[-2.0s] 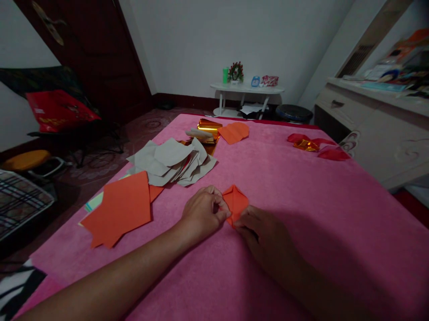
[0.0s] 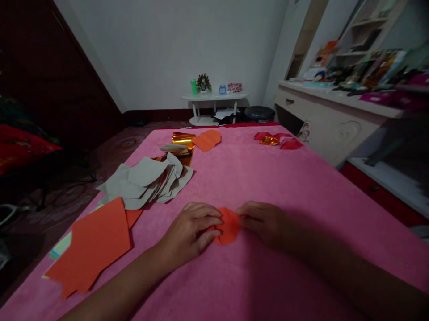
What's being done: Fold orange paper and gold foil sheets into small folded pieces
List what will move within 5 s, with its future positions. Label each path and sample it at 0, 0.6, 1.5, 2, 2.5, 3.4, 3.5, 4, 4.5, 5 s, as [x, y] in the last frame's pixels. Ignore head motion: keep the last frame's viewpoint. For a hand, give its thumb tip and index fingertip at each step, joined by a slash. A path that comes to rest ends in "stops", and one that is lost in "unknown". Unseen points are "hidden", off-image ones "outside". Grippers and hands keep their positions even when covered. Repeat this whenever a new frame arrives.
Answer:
small folded orange paper piece: [226, 226] [228, 226] [221, 223] [220, 216] [219, 217] [216, 202] [217, 204] [219, 198] [225, 191] [210, 185]
left hand: [220, 231]/[228, 224] [217, 232]/[235, 220] [215, 242]/[220, 231] [208, 219]/[206, 229] [211, 223]/[205, 218] [211, 202]/[209, 211] [214, 203]/[211, 212] [211, 194]/[199, 210] [207, 193]/[199, 206] [201, 186]/[199, 208]
right hand: [243, 220]/[236, 222] [246, 225]/[236, 226] [237, 223]/[235, 227] [234, 211]/[235, 218] [234, 215]/[234, 214] [224, 196]/[227, 203] [222, 197]/[229, 205] [228, 188]/[236, 202] [237, 182]/[242, 195] [239, 180]/[245, 198]

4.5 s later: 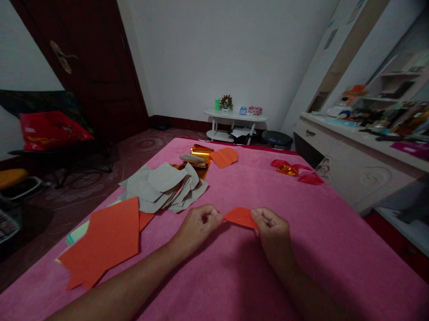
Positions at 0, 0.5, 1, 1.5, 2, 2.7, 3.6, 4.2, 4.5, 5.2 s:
small folded orange paper piece: [241, 217] [228, 208] [234, 216] [234, 215] [233, 215] [228, 216] [229, 220] [230, 223] [228, 216] [234, 219]
left hand: [223, 214]/[212, 226] [219, 206]/[213, 229] [226, 216]/[218, 240] [221, 209]/[214, 237] [229, 221]/[231, 210] [219, 216]/[226, 209] [220, 219]/[215, 228] [221, 218]/[215, 231] [220, 218]/[217, 231] [214, 217]/[226, 207]
right hand: [254, 209]/[257, 225] [256, 208]/[260, 228] [245, 216]/[252, 239] [246, 212]/[249, 214] [247, 213]/[248, 215] [236, 219]/[239, 220] [239, 218]/[239, 225] [238, 219]/[243, 229] [239, 221]/[245, 230] [238, 230]/[241, 213]

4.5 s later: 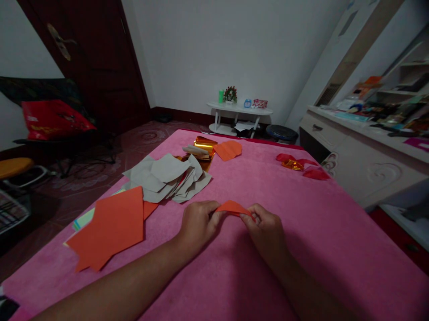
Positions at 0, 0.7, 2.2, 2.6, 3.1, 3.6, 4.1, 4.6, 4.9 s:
small folded orange paper piece: [233, 208] [239, 210] [232, 211] [232, 210] [235, 216] [235, 211] [237, 209] [239, 210] [238, 205]
left hand: [224, 209]/[221, 221] [218, 208]/[231, 198] [222, 204]/[226, 212] [224, 208]/[229, 210] [223, 204]/[221, 214] [217, 196]/[224, 209] [229, 215]/[221, 192] [229, 214]/[234, 214] [225, 212]/[230, 211]
right hand: [243, 213]/[249, 222] [243, 221]/[246, 205] [244, 220]/[236, 210] [246, 217]/[236, 204] [248, 213]/[237, 203] [248, 212]/[240, 200] [251, 210]/[240, 200] [254, 210]/[240, 202] [245, 218]/[246, 201]

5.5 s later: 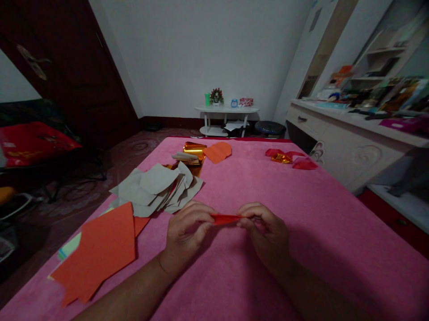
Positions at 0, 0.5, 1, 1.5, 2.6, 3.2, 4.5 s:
small folded orange paper piece: [226, 218] [224, 215] [225, 214] [224, 215] [225, 212] [226, 202] [228, 207]
left hand: [212, 222]/[216, 225] [217, 212]/[214, 209] [221, 220]/[223, 213] [211, 214]/[216, 221] [215, 209]/[210, 218] [212, 203]/[211, 206] [219, 201]/[219, 209]
right hand: [242, 217]/[242, 221] [237, 214]/[233, 210] [232, 216]/[233, 208] [234, 211]/[238, 223] [236, 209]/[241, 222] [240, 202]/[238, 205] [239, 203]/[240, 207]

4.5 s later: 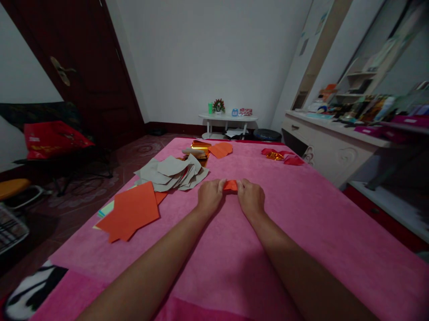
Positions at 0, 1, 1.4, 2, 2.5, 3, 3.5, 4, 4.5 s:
right hand: [239, 182]/[240, 188] [240, 182]/[240, 190] [241, 182]/[241, 190] [242, 181]/[241, 190] [239, 181]/[240, 190] [242, 180]/[242, 189] [244, 180]/[242, 189] stops

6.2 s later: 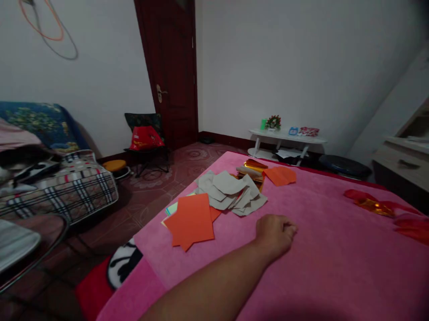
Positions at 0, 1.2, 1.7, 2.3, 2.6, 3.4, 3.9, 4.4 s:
creased orange paper sheet: [280, 176] [280, 176] [279, 174] [281, 163] [301, 194] [306, 229] [300, 227] [314, 227]
left hand: [296, 229]/[298, 231] [295, 232]/[299, 229] [295, 234]/[300, 238] [297, 230]/[301, 234] [295, 207]/[296, 200] [298, 212]/[299, 210] [292, 212]/[290, 206] [310, 229]/[289, 191]

